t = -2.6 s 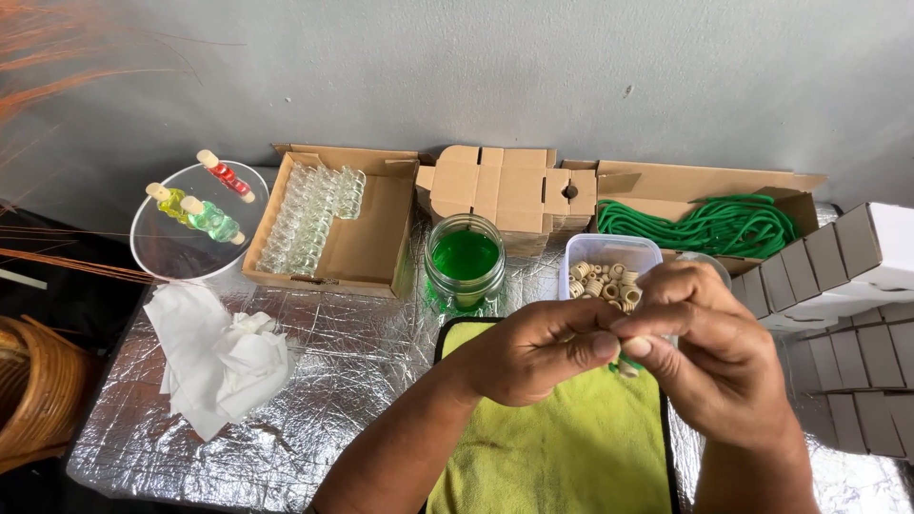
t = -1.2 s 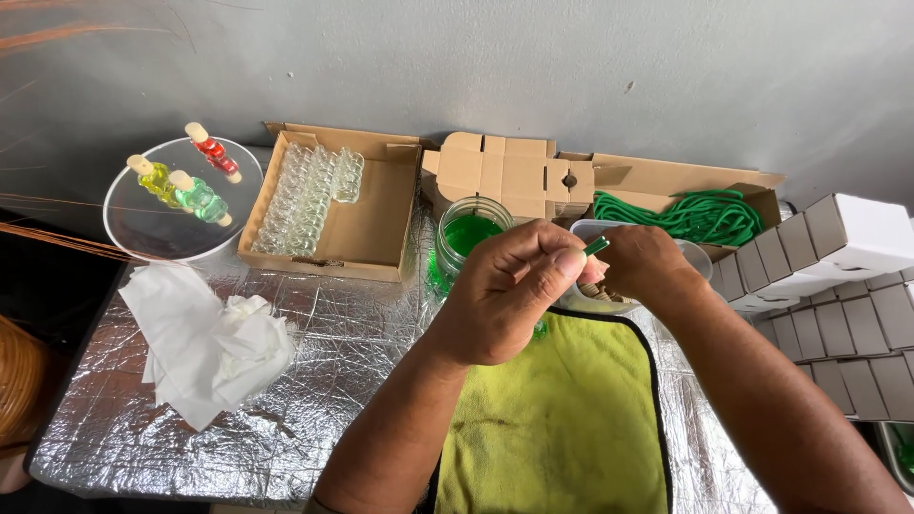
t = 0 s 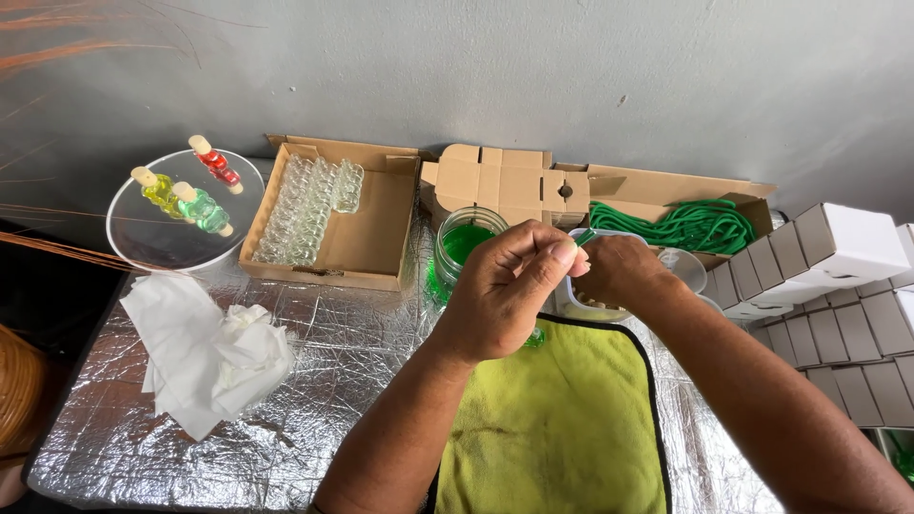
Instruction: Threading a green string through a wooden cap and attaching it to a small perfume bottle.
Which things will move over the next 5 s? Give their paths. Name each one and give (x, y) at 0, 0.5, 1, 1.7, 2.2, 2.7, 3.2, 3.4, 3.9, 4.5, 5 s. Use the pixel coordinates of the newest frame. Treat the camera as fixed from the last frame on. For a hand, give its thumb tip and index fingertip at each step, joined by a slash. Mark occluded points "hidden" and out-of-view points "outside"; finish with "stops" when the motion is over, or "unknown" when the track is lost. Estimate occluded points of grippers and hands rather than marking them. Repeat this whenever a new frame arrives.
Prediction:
green string: (584, 237) (585, 235) (608, 247) (600, 280) (587, 281) (624, 270) (615, 255) (605, 259) (573, 326) (604, 344) (626, 359)
wooden bottle cap: hidden hidden hidden hidden hidden hidden hidden hidden hidden (574, 394) (600, 412)
small wooden bead: hidden hidden (621, 241) (641, 262) (628, 263) (629, 268) (622, 257) (615, 254) (618, 259) (635, 290) (646, 306)
left hand: (568, 248)/(583, 261) (571, 243)/(584, 260) (593, 261)/(600, 277) (612, 281)/(610, 291) (608, 274)/(606, 286) (611, 275)/(609, 281) (609, 273)/(620, 278) (601, 271)/(610, 277) (597, 260)/(620, 261) (628, 278)/(636, 297) (641, 294)/(652, 309)
right hand: (579, 284)/(592, 279) (576, 285)/(593, 282) (627, 255)/(621, 244) (645, 274)/(642, 257) (623, 277)/(622, 254) (625, 281)/(624, 263) (638, 253)/(620, 249) (634, 253)/(613, 245) (637, 254)/(613, 258) (646, 276)/(633, 278) (671, 280)/(656, 288)

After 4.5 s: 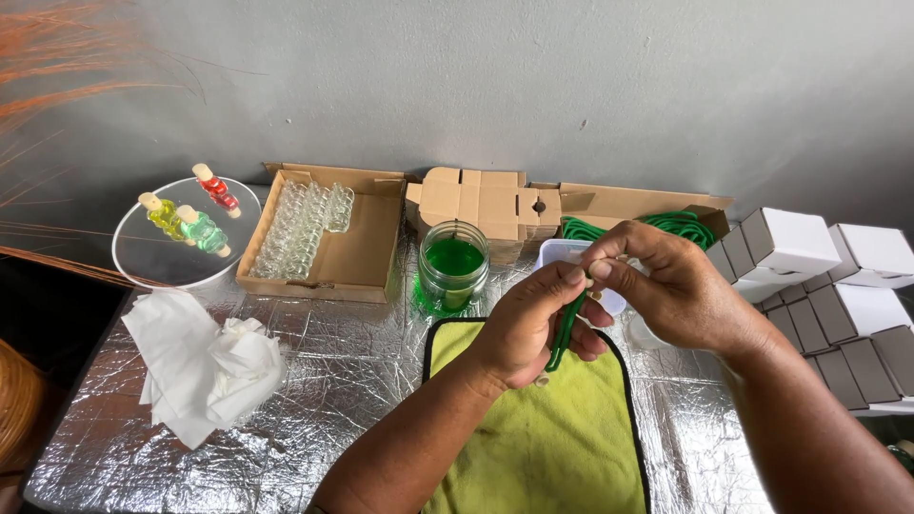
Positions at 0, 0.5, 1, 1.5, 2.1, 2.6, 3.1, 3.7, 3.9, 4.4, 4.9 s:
green string: (564, 331) (585, 344) (584, 335) (592, 302) (605, 289) (612, 280) (611, 274) (615, 268) (620, 265) (649, 384) (569, 403)
wooden bottle cap: (541, 380) (565, 396) (565, 394) (564, 388) (573, 385) (572, 379) (562, 370) (562, 364) (561, 363) (543, 361) (545, 360)
small wooden bead: (588, 281) (601, 297) (594, 306) (588, 314) (591, 327) (588, 338) (581, 345) (573, 349) (572, 349) (559, 362) hidden
left hand: (583, 271)/(592, 289) (596, 285)/(607, 300) (589, 297)/(602, 312) (587, 304)/(597, 317) (584, 316)/(601, 333) (584, 331)/(598, 343) (577, 339)/(587, 350) (569, 344)/(577, 352) (568, 346)/(577, 352) (561, 375)/(560, 357) (555, 376)/(556, 324)
right hand: (595, 267)/(585, 270) (617, 270)/(605, 278) (618, 253)/(604, 260) (635, 215)/(621, 224) (656, 188)/(649, 199) (665, 179)/(659, 189) (663, 177)/(656, 189) (675, 171)/(669, 183) (682, 172)/(677, 183) (737, 311)/(699, 317) (565, 376)/(557, 327)

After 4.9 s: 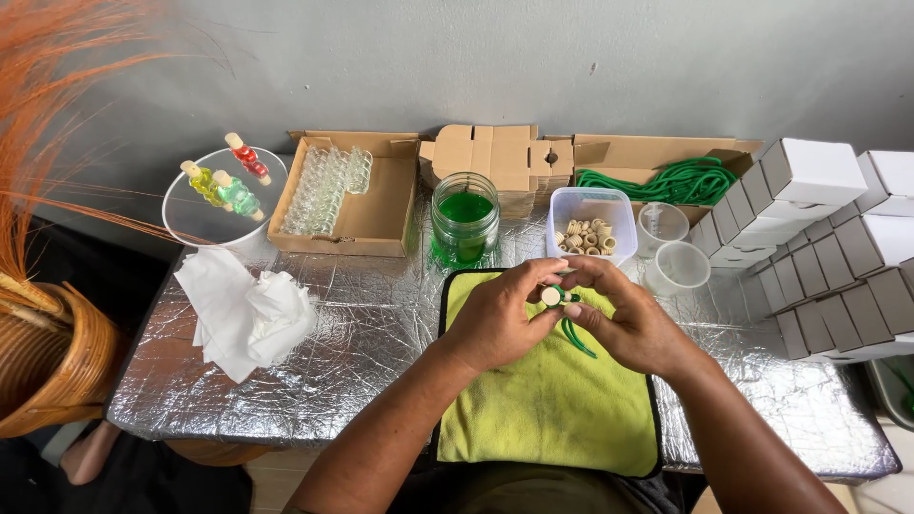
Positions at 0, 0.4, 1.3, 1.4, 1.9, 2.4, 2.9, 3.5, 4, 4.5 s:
green string: (574, 336) (573, 324) (565, 281) (563, 282) (578, 332) (583, 331) (581, 335) stops
wooden bottle cap: (551, 296) (553, 324) (538, 270) (536, 271) (546, 279) (560, 277) (560, 278) (556, 282) (553, 285) (553, 289)
small green perfume bottle: (517, 286) (517, 286) (521, 286) (522, 287) (539, 293) (547, 299) (547, 293) (544, 296) (539, 297) (536, 301)
left hand: (561, 311)/(561, 260) (548, 341)/(556, 288) (529, 296)/(522, 280) (531, 300)/(523, 286) (558, 302)/(545, 294) (549, 290)/(541, 291) (565, 305)/(548, 290) (556, 310)/(540, 293) (553, 305)/(539, 296) (553, 312)/(552, 303)
right hand: (571, 311)/(563, 265) (559, 333)/(545, 303) (543, 277)/(538, 255) (541, 279)/(536, 258) (552, 281)/(545, 265) (566, 281)/(559, 264) (566, 283)/(562, 265) (561, 288)/(557, 270) stops

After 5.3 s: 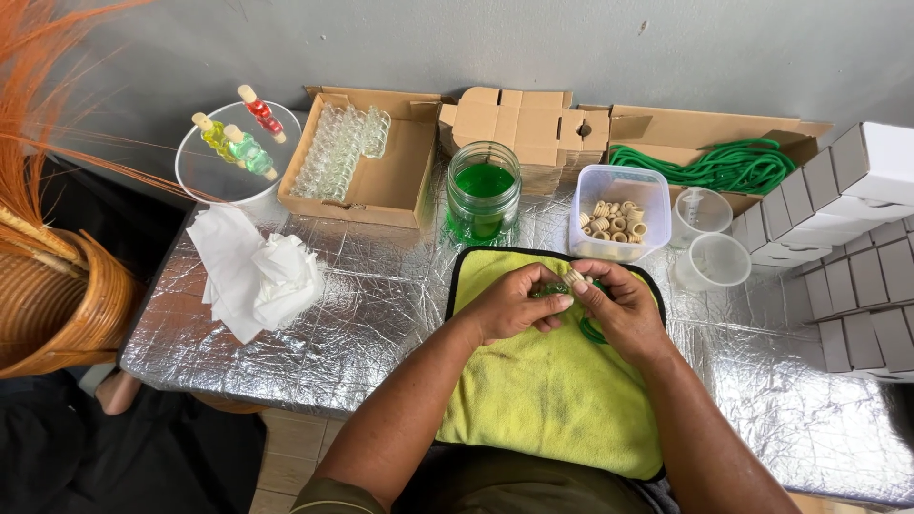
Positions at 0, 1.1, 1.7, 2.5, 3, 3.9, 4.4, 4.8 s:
left hand: (569, 302)/(564, 292) (571, 309)/(566, 274) (580, 304)/(558, 284) (570, 305)/(555, 285) (567, 303)/(556, 288) (568, 302)/(549, 269) (564, 295)/(551, 274) (560, 294)/(561, 282)

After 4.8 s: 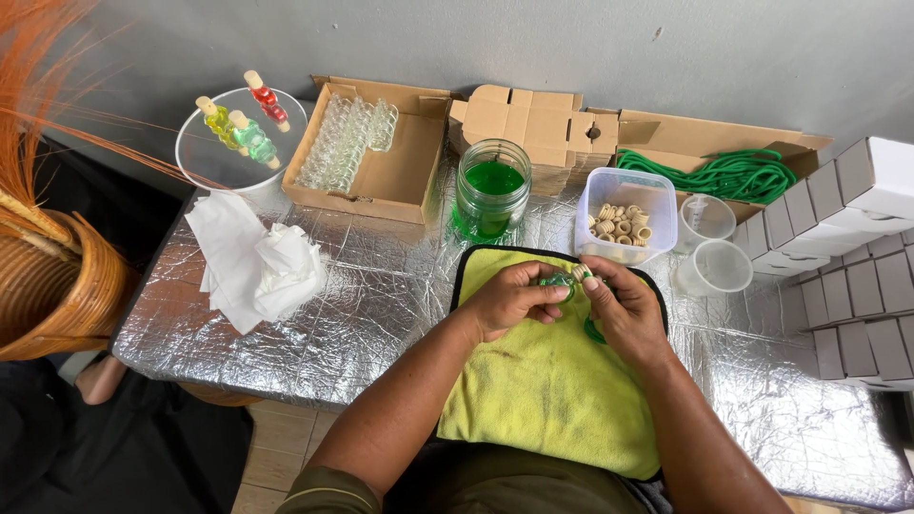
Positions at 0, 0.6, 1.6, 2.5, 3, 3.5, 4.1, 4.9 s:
green string: (593, 330) (596, 347) (620, 333) (621, 339) (617, 343) (616, 344) stops
wooden bottle cap: (581, 273) (593, 286) (611, 284) (607, 288) (602, 291) (600, 294) (602, 289) (593, 302)
small green perfume bottle: (557, 283) (582, 312) (590, 297) (585, 303) (584, 312) (582, 307) (587, 313) (578, 315)
left hand: (567, 294)/(567, 283) (581, 314)/(586, 312) (585, 309)/(583, 287) (599, 324)/(580, 293) (592, 316)/(576, 302) (593, 323)/(579, 297) (582, 306)/(574, 304) (598, 331)/(574, 313)
right hand: (588, 279)/(583, 256) (601, 291)/(588, 267) (616, 290)/(615, 261) (609, 294)/(606, 268) (607, 294)/(601, 270) (603, 299)/(595, 275) (609, 296)/(599, 272) (600, 304)/(589, 280)

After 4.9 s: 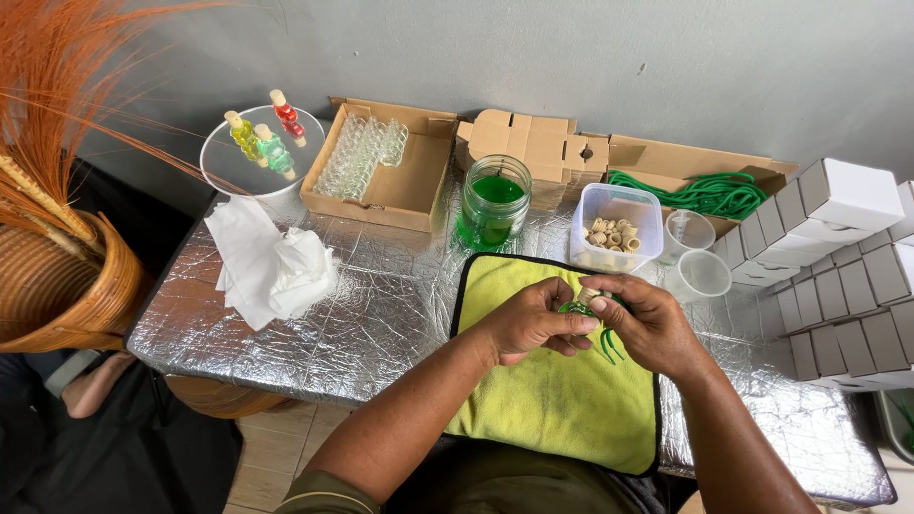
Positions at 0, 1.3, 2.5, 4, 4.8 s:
green string: (607, 341) (613, 323) (611, 311) (613, 285) (594, 290)
wooden bottle cap: (588, 297) (590, 302) (584, 303) (556, 251) (554, 237)
small green perfume bottle: (576, 310) (574, 309) (567, 298) (544, 259) (548, 249)
left hand: (594, 322)/(571, 309) (593, 334)/(583, 302) (578, 313)/(574, 288) (557, 269)/(547, 257) (550, 260)/(543, 236)
right hand: (595, 298)/(585, 278) (583, 318)/(578, 280) (571, 312)/(573, 280) (653, 324)/(648, 304) (628, 321)/(627, 304)

